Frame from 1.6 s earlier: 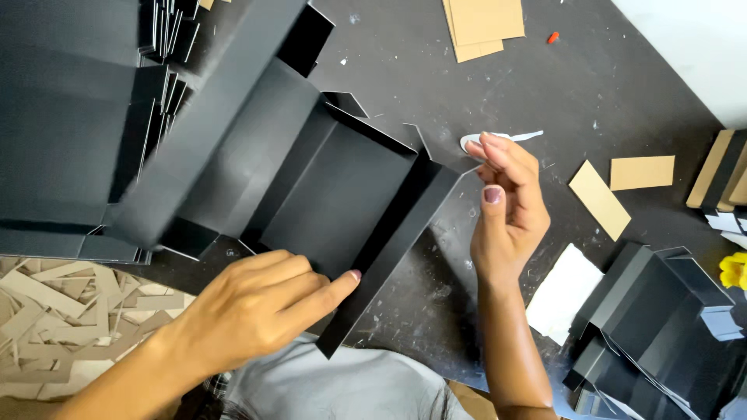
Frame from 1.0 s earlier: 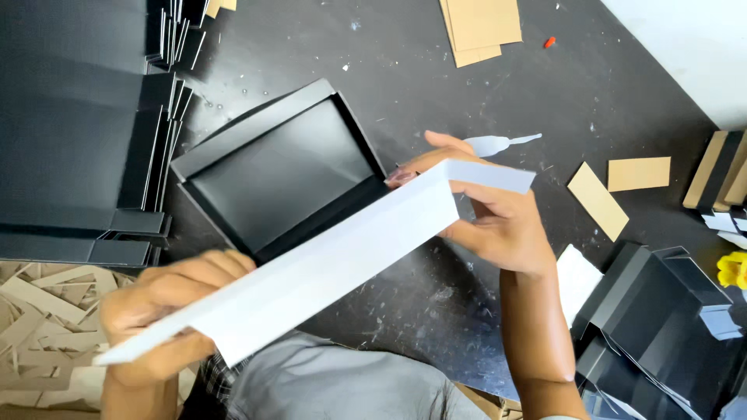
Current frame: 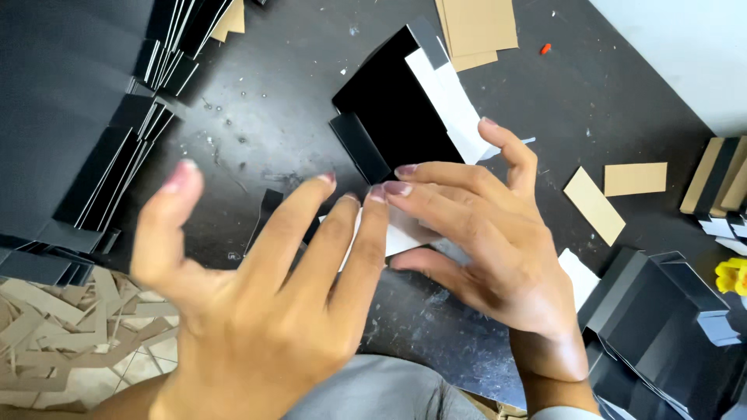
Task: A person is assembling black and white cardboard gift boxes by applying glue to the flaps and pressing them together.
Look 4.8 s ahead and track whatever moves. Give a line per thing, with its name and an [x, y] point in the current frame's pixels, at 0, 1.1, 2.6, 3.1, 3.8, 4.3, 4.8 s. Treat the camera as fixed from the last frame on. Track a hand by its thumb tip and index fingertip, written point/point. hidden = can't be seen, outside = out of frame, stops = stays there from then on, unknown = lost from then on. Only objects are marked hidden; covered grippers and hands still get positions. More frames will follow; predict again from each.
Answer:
black and white cardboard gift box: [391, 146] [402, 125] [398, 122] [395, 122] [394, 126] [393, 126] [403, 126]
small white glue bottle: [496, 148] [493, 183] [484, 241] [484, 242] [495, 262] [527, 238] [471, 172]
left hand: [356, 206]/[362, 210] [325, 192]/[432, 171] [357, 180]/[420, 164] [351, 181]/[420, 166] [343, 183]/[419, 163] [338, 179]/[412, 155] [341, 178]/[404, 159]
right hand: [389, 254]/[399, 195] [487, 191]/[504, 173] [488, 253]/[503, 239] [488, 251]/[501, 239] [497, 265]/[515, 260] [514, 246]/[540, 224] [459, 175]/[476, 169]

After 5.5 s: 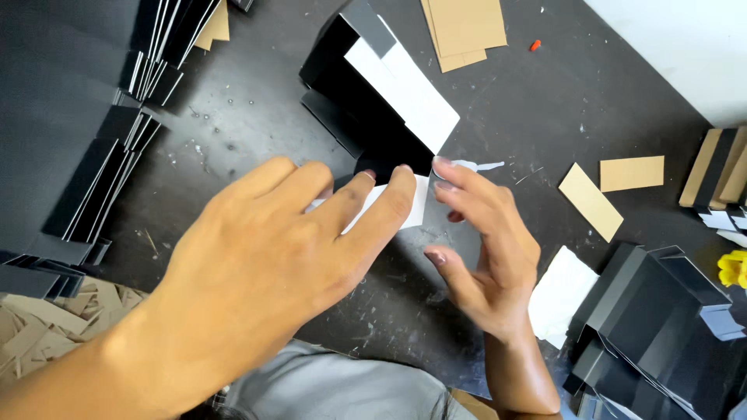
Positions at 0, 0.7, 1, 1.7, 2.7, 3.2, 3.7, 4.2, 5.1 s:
black and white cardboard gift box: [385, 134] [382, 144] [381, 146] [375, 153] [330, 169] [355, 180] [351, 182] [353, 181] [367, 129]
left hand: [327, 191]/[394, 173] [290, 235]/[409, 179] [287, 234]/[409, 181] [331, 269]/[398, 212] [385, 227]/[361, 232] [410, 247]/[410, 232] [395, 203]/[365, 239] [400, 231]/[401, 245] [353, 219]/[344, 183]
right hand: [432, 242]/[439, 194] [413, 234]/[414, 202] [409, 234]/[407, 215] [401, 247]/[397, 218] [321, 322]/[431, 184] [333, 273]/[437, 206] [326, 282]/[450, 202] [389, 252]/[471, 203] [338, 241]/[470, 153]

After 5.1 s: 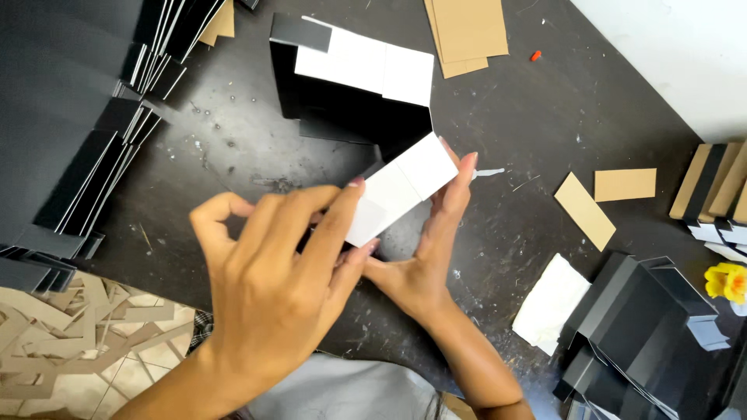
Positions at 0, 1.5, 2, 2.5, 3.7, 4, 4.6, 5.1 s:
black and white cardboard gift box: [379, 134] [382, 159] [383, 158] [384, 159] [385, 158] [386, 159] [391, 157] [394, 162]
small white glue bottle: [476, 174] [434, 243] [433, 243] [437, 245] [455, 246] [464, 243] [484, 241] [455, 242]
left hand: [363, 223]/[356, 187] [317, 222]/[306, 246] [311, 219]/[308, 250] [304, 219]/[310, 253] [308, 220]/[310, 247] [304, 220]/[308, 249] [309, 217]/[312, 249] [324, 219]/[330, 254]
right hand: [344, 244]/[479, 162] [470, 218]/[443, 219] [466, 221]/[445, 221] [474, 223]/[447, 224] [490, 223]/[464, 224] [489, 224]/[471, 223] [494, 230]/[492, 223] [479, 225]/[460, 222]

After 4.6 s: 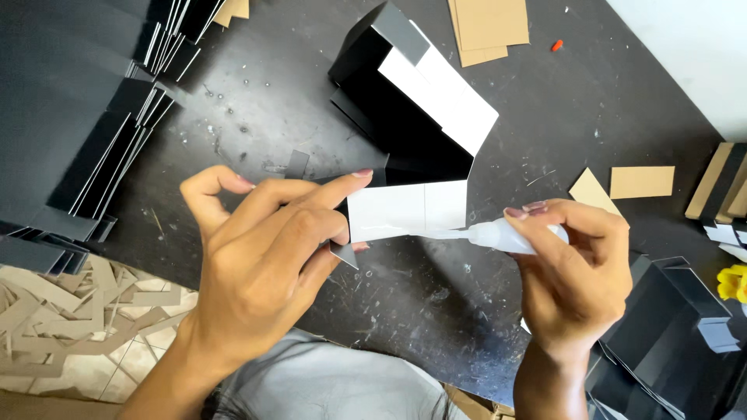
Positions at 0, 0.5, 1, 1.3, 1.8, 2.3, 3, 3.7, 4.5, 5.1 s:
black and white cardboard gift box: [416, 146] [420, 151] [419, 149] [414, 141] [417, 141] [407, 151] [391, 158] [386, 163] [383, 163] [378, 180]
small white glue bottle: [509, 236] [480, 235] [543, 183] [488, 162] stops
left hand: [329, 206]/[333, 239] [345, 209]/[351, 244] [340, 205]/[359, 188] [348, 207]/[330, 208] [363, 211]/[332, 213] [361, 243]/[325, 205] [309, 240]/[316, 226] [312, 237]/[315, 222] [319, 236]/[319, 216] [334, 291]/[351, 165]
right hand: [515, 225]/[514, 217] [501, 219]/[482, 215] [528, 191]/[550, 178] [481, 171]/[492, 161] [546, 209]/[598, 180] [404, 234]/[417, 190] [369, 244]/[384, 228] [364, 243]/[382, 251] [377, 242]/[338, 229] [390, 265]/[352, 269]

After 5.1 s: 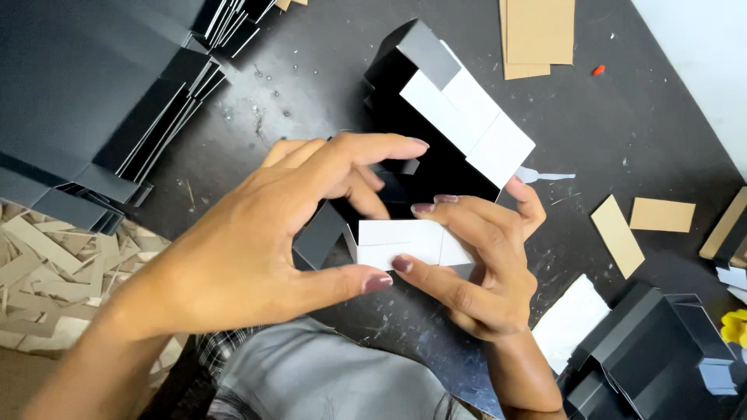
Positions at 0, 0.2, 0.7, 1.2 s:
black and white cardboard gift box: [438, 175] [451, 176] [416, 133] [409, 135]
left hand: [382, 280]/[416, 156] [372, 269]/[433, 181] [361, 227]/[450, 191] [369, 227]/[449, 201]
right hand: [437, 261]/[394, 261] [446, 256]/[404, 263] [414, 229]/[419, 210] [420, 229]/[398, 238]

